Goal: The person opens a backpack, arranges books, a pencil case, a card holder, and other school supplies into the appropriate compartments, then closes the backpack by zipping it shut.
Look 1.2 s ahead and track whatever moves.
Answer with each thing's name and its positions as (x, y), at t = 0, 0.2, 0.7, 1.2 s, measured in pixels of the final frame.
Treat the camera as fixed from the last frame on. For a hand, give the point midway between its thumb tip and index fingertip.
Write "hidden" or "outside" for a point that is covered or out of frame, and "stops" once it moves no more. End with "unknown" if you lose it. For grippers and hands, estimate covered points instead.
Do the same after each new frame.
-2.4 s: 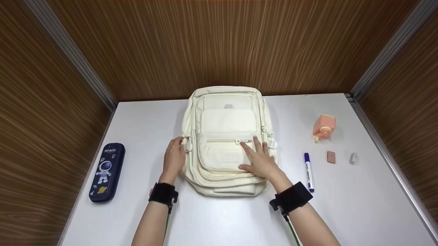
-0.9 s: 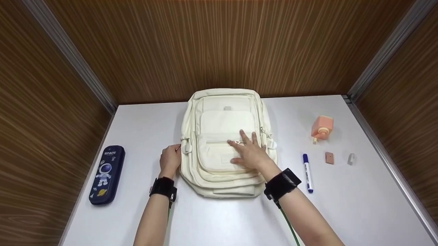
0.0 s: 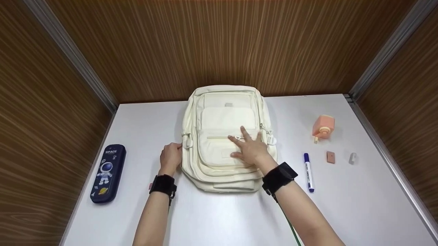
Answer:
left hand: (187, 143) (187, 144) (188, 155) (188, 160)

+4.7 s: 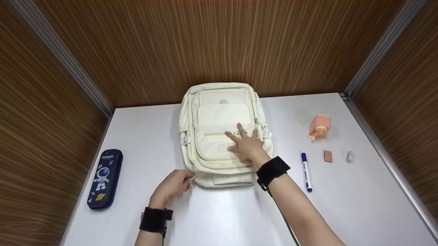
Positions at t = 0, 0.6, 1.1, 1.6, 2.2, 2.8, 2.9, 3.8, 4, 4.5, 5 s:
left hand: (195, 179) (194, 181) (193, 177) (185, 158) (188, 157) (186, 154) (186, 155) (208, 155) (224, 164) stops
right hand: (230, 138) (211, 164) (194, 179) (196, 182) (201, 178) (216, 179) (219, 179) (241, 177) (238, 176) (242, 174) (257, 174)

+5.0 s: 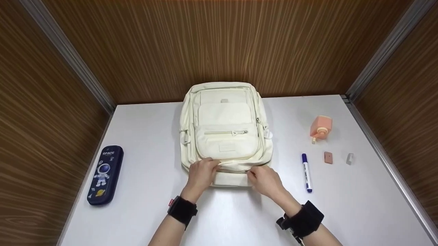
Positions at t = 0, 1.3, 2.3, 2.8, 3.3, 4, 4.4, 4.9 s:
left hand: (224, 163) (240, 169) (238, 171) (238, 172) (236, 174) (232, 165) (233, 168) (228, 158)
right hand: (256, 174) (278, 169) (279, 148) (276, 139) (275, 134) (270, 125) (263, 126) (264, 124)

